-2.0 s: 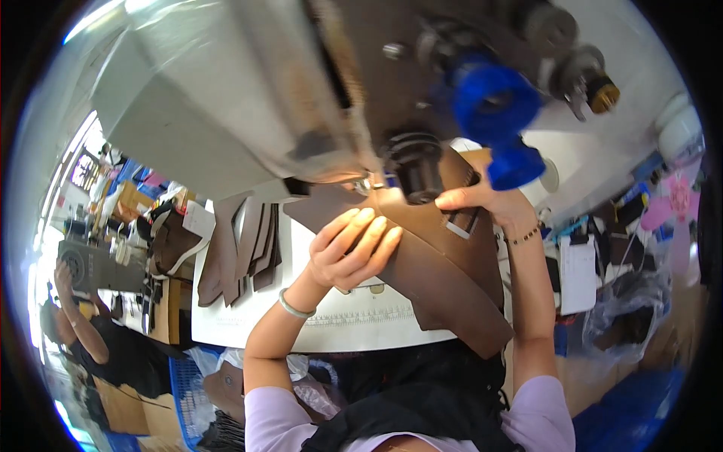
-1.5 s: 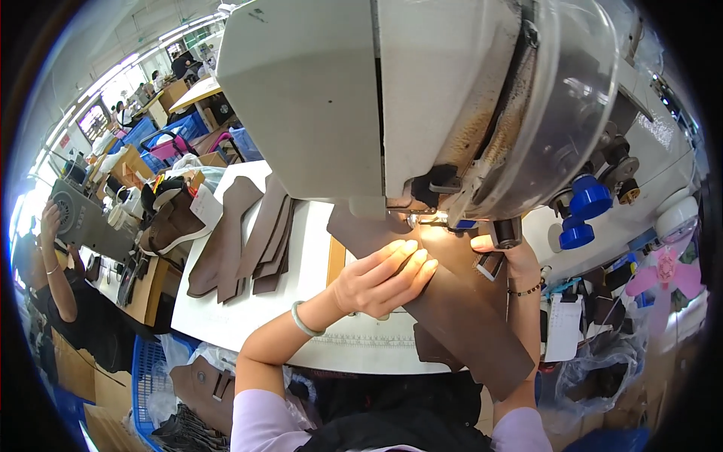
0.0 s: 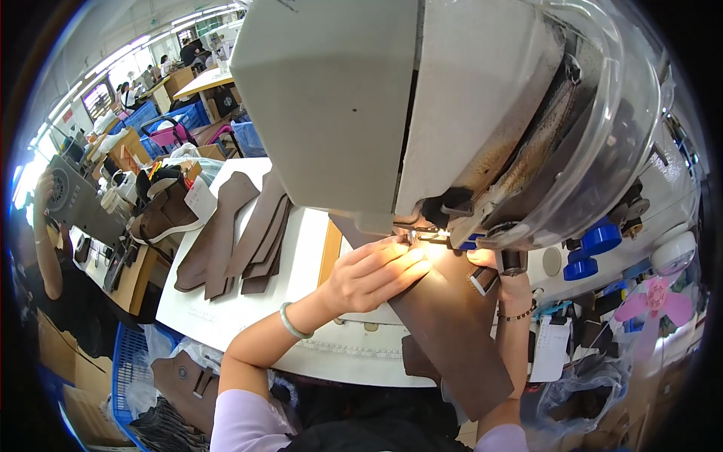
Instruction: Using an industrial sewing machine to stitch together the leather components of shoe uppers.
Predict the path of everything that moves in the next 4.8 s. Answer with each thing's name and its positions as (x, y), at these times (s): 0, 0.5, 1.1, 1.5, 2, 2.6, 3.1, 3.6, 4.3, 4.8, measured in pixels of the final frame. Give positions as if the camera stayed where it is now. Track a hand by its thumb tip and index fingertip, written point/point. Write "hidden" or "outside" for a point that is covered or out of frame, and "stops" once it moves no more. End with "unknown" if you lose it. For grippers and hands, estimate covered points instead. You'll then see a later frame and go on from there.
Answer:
brown leather shoe upper with buckle strap: (470, 292) (468, 296) (463, 301) (453, 309) (444, 311) (435, 313) (439, 314) (444, 311) (448, 308) (440, 312)
long brown leather strip: (432, 307) (424, 314) (419, 315) (406, 312) (391, 307) (369, 308) (383, 306) stops
left hand: (409, 271)/(422, 262) (395, 287)/(420, 264) (401, 280)/(414, 259) (393, 280)/(411, 258) (389, 286)/(405, 260) (380, 279)/(389, 255) (387, 305)/(401, 288) (390, 295)/(402, 292) (400, 295)/(409, 296) (396, 299)/(406, 297)
right hand: (472, 256)/(477, 232) (471, 255)/(477, 235) (465, 262)/(471, 238) (463, 270)/(471, 242) (457, 275)/(458, 258) (443, 311)/(431, 276) (445, 304)/(434, 277) (445, 308)/(433, 273) (466, 284)/(452, 262) (459, 282)/(462, 263)

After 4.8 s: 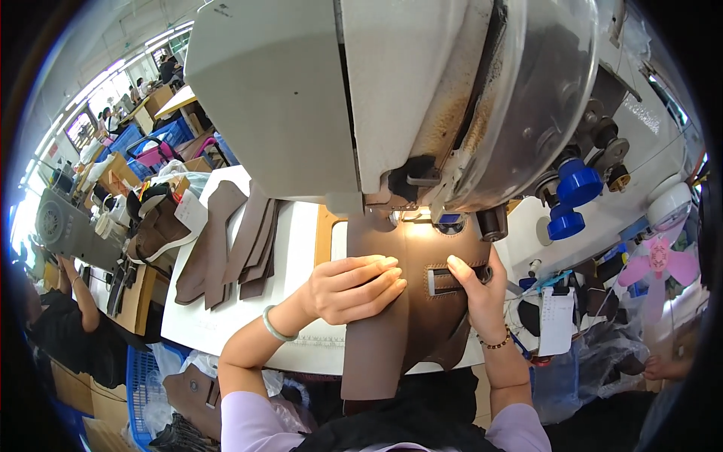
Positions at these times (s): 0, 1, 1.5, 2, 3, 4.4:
brown leather shoe upper with buckle strap: (436, 294) (436, 284) (434, 285) (436, 281) (426, 279) (435, 279)
long brown leather strip: (375, 292) (373, 284) (373, 283) (371, 280) (361, 277) (373, 279)
left hand: (388, 285)/(398, 282) (388, 274)/(396, 270) (386, 272)/(395, 266) (385, 266)/(395, 261) (371, 278)/(383, 257) (383, 274)/(394, 267)
right hand: (450, 261)/(452, 242) (452, 249)/(457, 229) (452, 248)/(457, 228) (451, 244)/(457, 219) (443, 293)/(423, 256) (446, 262)/(436, 249)

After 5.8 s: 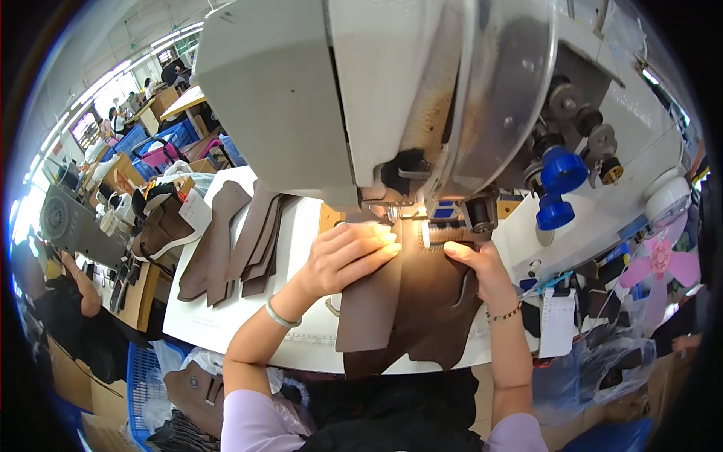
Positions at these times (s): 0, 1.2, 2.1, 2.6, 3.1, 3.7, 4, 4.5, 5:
left hand: (377, 261)/(391, 247) (376, 271)/(388, 250) (382, 275)/(394, 268) (382, 266)/(396, 255) (376, 260)/(394, 243) (365, 274)/(384, 255) (365, 284)/(383, 280) (369, 287)/(387, 281) (371, 288)/(388, 281)
right hand: (445, 249)/(441, 222) (449, 285)/(434, 244) (449, 290)/(434, 254) (448, 278)/(438, 243) (449, 267)/(438, 232) (481, 312)/(439, 280) (422, 314)/(419, 281) stops

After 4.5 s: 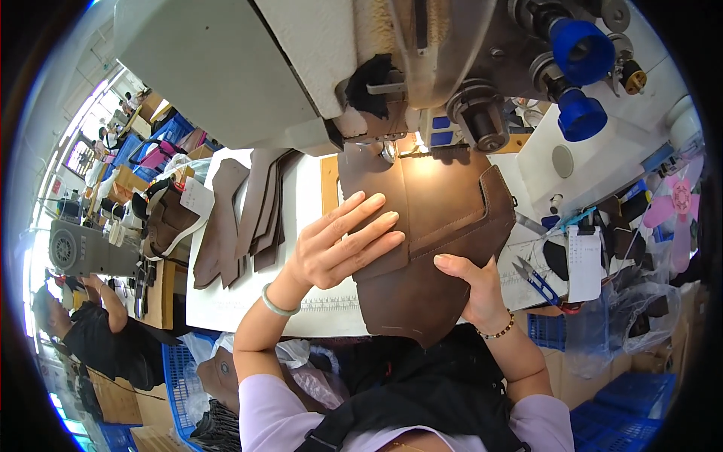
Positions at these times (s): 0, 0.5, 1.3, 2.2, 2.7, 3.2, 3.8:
long brown leather strip: (374, 203) (374, 202) (372, 194) (371, 187) stops
left hand: (378, 240)/(395, 231) (380, 241)/(397, 231) (390, 239)/(399, 233) (389, 224)/(396, 221) (387, 214)/(396, 200) (367, 217)/(384, 203) (379, 221)/(394, 212)
right hand: (439, 261)/(437, 224) (439, 261)/(438, 223) (455, 238)/(451, 208) (449, 229)/(451, 197) (449, 208)/(448, 181) (440, 216)/(441, 191) (443, 212)/(442, 187)

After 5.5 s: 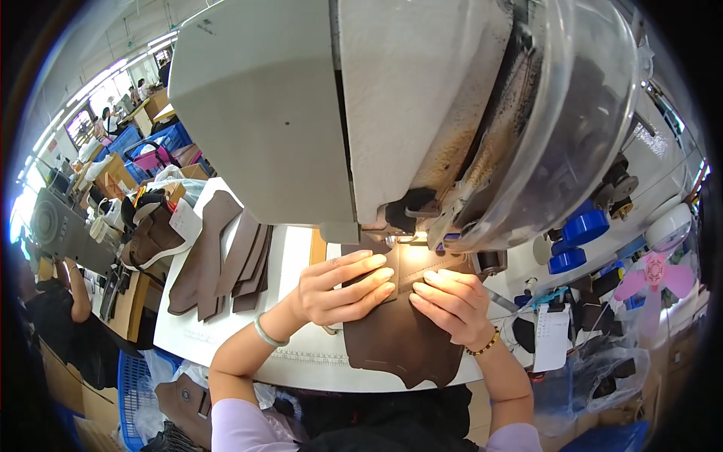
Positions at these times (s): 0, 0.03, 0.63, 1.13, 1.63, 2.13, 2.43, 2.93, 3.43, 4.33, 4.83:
brown leather shoe upper with buckle strap: (411, 311) (411, 310) (407, 307) (406, 301) (402, 300) (402, 302) (403, 296) (403, 299) stops
long brown leather strip: (373, 254) (372, 254) (374, 251) (372, 248) (376, 256) (375, 253) (374, 260) (377, 257) (384, 256) (384, 251) (387, 249)
left hand: (379, 291)/(384, 288) (381, 290)/(383, 287) (376, 277)/(384, 275) (372, 284)/(385, 266) (342, 285)/(377, 263) (363, 277)/(377, 258) (329, 285)/(378, 264) (357, 286)/(381, 266) (362, 280)/(384, 264) (365, 287)/(383, 267) (372, 284)/(381, 262)
right hand: (422, 309)/(411, 299) (423, 308)/(411, 298) (424, 297)/(413, 283) (425, 290)/(416, 273) (422, 298)/(414, 279) (424, 293)/(412, 278) (428, 290)/(416, 273) (426, 289)/(417, 271) (425, 289)/(414, 272) (424, 292)/(410, 278) (414, 291)/(415, 271)

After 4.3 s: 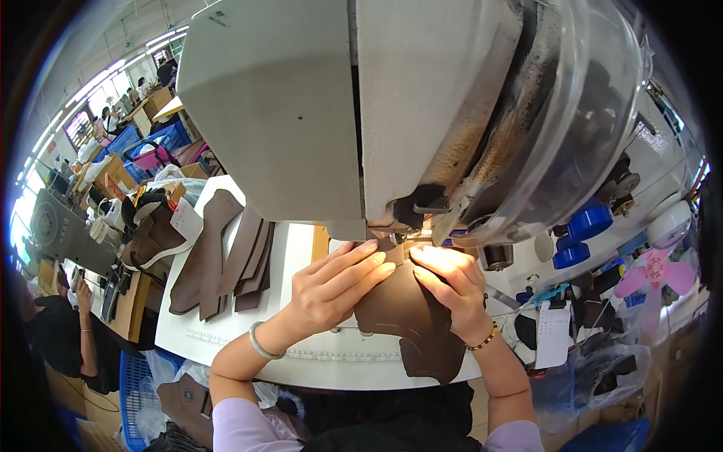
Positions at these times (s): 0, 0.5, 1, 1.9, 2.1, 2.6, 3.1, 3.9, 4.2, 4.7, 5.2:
brown leather shoe upper with buckle strap: (407, 299) (406, 300) (405, 296) (411, 296) (424, 290) stops
left hand: (368, 285)/(386, 265) (376, 281)/(384, 259) (373, 288)/(388, 253) (382, 289)/(390, 256) stops
right hand: (428, 290)/(413, 276) (417, 289)/(418, 268) (430, 281)/(415, 263) (460, 284)/(430, 270) (482, 225)/(487, 209) (444, 222)/(456, 205) (455, 220)/(468, 208) (468, 215)/(473, 215) (465, 217)/(471, 217) (459, 215)/(470, 218) (458, 214)/(471, 221)

